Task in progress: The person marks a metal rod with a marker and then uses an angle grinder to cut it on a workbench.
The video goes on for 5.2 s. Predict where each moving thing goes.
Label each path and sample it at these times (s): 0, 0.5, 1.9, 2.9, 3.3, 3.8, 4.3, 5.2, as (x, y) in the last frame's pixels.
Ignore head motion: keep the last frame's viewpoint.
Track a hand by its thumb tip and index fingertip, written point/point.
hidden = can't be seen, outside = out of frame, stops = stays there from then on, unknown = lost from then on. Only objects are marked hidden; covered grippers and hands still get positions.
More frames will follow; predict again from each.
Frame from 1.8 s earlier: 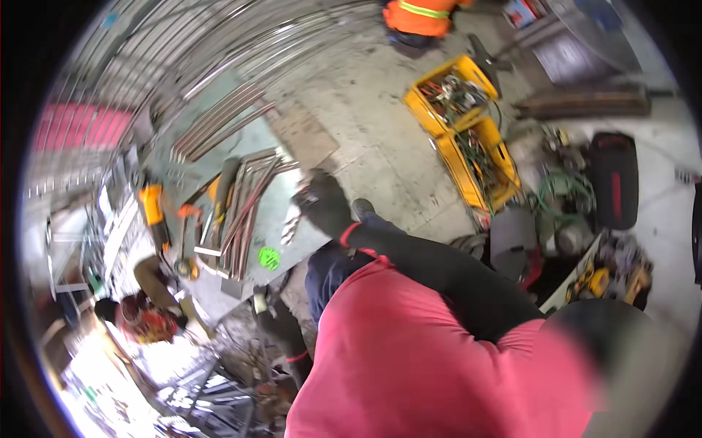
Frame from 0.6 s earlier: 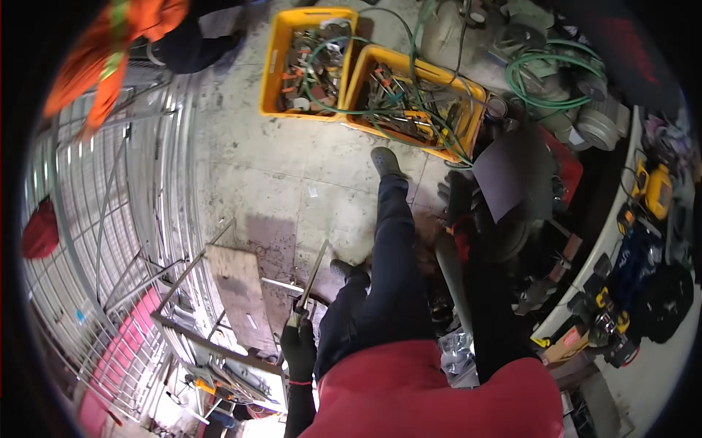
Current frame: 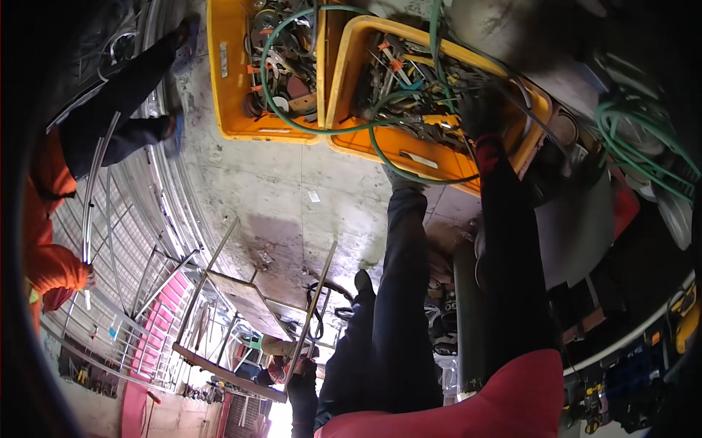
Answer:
metal file with black and yellow handle: hidden hidden (312, 409) (308, 395) (303, 391) (301, 388) stops
short notched steel tube: hidden hidden (271, 398) (274, 390) (272, 376) (283, 383) stops
left hand: (313, 370)/(312, 367) (330, 379)/(329, 367) (327, 416)/(323, 410) (317, 401)/(320, 395) (312, 397)/(318, 392) (307, 394)/(314, 389) (307, 394)/(314, 388) (303, 390)/(309, 384)
right hand: (469, 97)/(464, 90) (508, 167)/(510, 159) (275, 399)/(265, 398) (280, 391)/(274, 390) (260, 377)/(245, 375) (277, 382)/(255, 377) stops

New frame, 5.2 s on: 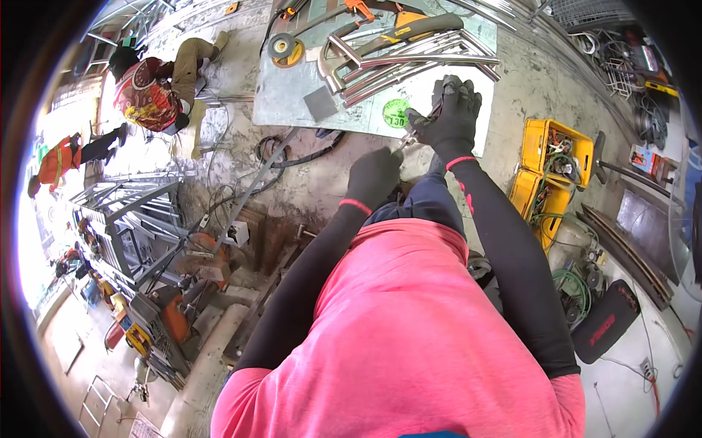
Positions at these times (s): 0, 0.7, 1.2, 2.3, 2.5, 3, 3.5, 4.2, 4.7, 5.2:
metal file with black and yellow handle: (404, 146) (403, 144) (389, 162) (392, 160) (399, 146) (392, 160) (403, 141) (401, 142) (365, 179) (382, 161)
left hand: (398, 158)/(390, 162) (397, 158)/(385, 164) (385, 182)/(374, 184) (391, 171)/(381, 174) (395, 161)/(384, 166) (386, 175)/(378, 183) (398, 155)/(388, 161) (396, 152)/(386, 158) (356, 195)/(348, 202) (379, 180)/(371, 185)
right hand: (407, 111)/(446, 76) (409, 110)/(449, 76) (410, 110)/(448, 77) (412, 107)/(447, 76) (412, 107)/(448, 76) (413, 105)/(448, 74) (411, 106)/(448, 76) (412, 104)/(448, 74) (418, 108)/(448, 73) (421, 102)/(450, 72)

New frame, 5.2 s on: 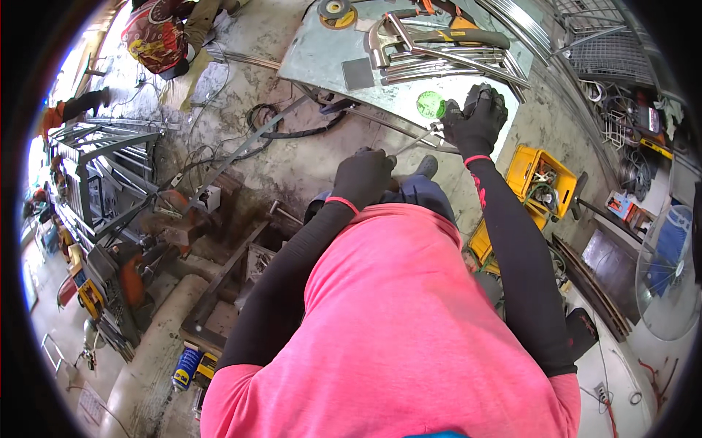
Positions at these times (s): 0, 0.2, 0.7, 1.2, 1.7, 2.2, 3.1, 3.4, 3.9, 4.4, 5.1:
metal file with black and yellow handle: (404, 149) (403, 154) (403, 156) (400, 159) (397, 157) (404, 155) (401, 153) (386, 101) (357, 17) (360, 33) (360, 33)
short notched steel tube: (449, 123) (445, 125) (445, 128) (444, 128) (447, 125) (445, 127) (448, 126) (448, 123) (460, 111) (453, 113) (444, 114)
bent steel rod: (464, 59) (464, 59) (464, 59) (464, 59) (464, 59) (464, 59) (464, 59) (464, 59) (464, 59) (475, 70) (382, 136)
left hand: (397, 166)/(385, 170) (396, 164)/(383, 168) (393, 173)/(380, 178) (392, 172)/(379, 176) (382, 171)/(369, 173) (390, 169)/(378, 173) (386, 167)/(378, 169) (341, 164)/(330, 168) (351, 46)/(339, 42) (449, 68)/(444, 60) (344, 166)/(334, 154)
right hand: (450, 104)/(484, 86) (450, 107)/(483, 86) (448, 110)/(481, 89) (448, 109)/(480, 90) (449, 106)/(482, 88) (450, 108)/(481, 89) (449, 106)/(480, 86) (452, 105)/(482, 89) (514, 146)/(529, 134) (495, 120)/(499, 100) (488, 111)/(485, 100)

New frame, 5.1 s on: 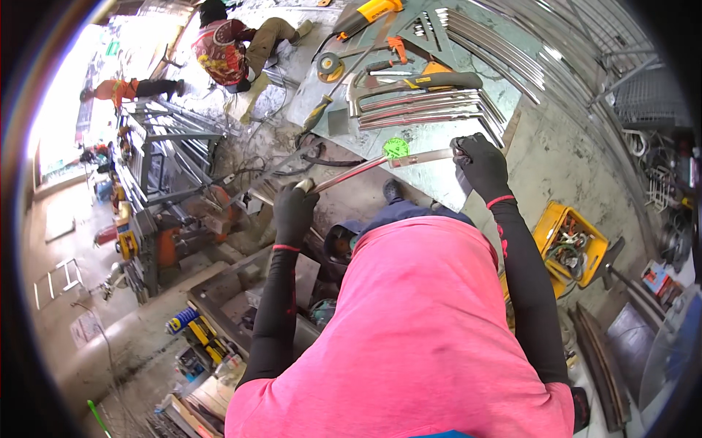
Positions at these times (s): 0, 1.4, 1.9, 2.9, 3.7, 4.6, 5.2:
short notched steel tube: (423, 158) (432, 164) (429, 164) (439, 163) stops
bent steel rod: (349, 174) (399, 167) (407, 165) (424, 160) (425, 160) (435, 159) (440, 158)
left hand: (317, 194)/(311, 184) (386, 176)/(384, 163) (384, 172)/(383, 159) (393, 164)/(392, 164) (395, 168)/(392, 158) (390, 158)/(391, 159) (387, 159)/(389, 157)
right hand: (460, 155)/(457, 144) (473, 162)/(467, 148) (467, 162)/(464, 151) (478, 165)/(475, 153) (472, 164)/(471, 155) (496, 174)/(497, 156) (513, 171)/(499, 172)

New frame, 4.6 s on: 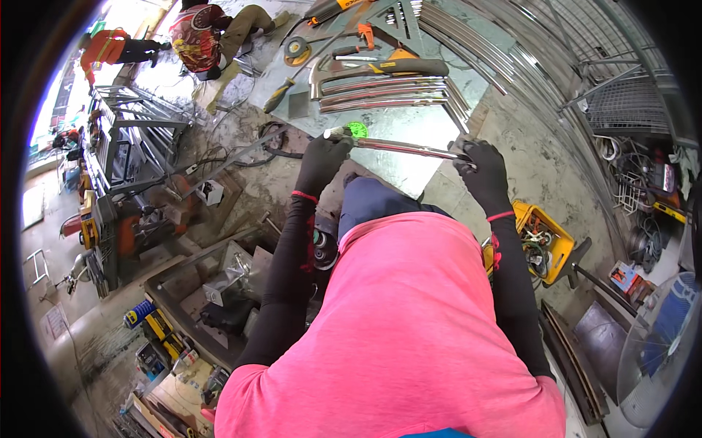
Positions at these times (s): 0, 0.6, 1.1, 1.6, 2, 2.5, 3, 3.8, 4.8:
right hand: (459, 161)/(460, 142) (477, 160)/(462, 160) (459, 152)/(451, 150) (461, 151)/(452, 148) (461, 151)/(454, 150) (460, 149)/(453, 153) (460, 150)/(453, 153) (460, 152)/(450, 150) (438, 160)/(438, 145)

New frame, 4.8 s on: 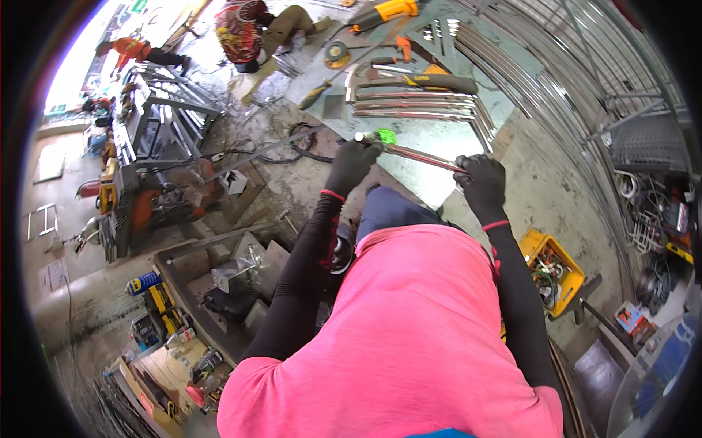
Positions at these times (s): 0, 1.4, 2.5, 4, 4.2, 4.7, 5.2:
white marker pen: (392, 69) (398, 66) (408, 148) (426, 168) (426, 168) (426, 168) (308, 130)
left hand: (379, 150)/(376, 151) (393, 72)/(386, 70) (416, 127)/(429, 122) (440, 172)/(441, 161) (440, 172)/(442, 161) (441, 171)/(444, 159) (316, 132)/(318, 115)

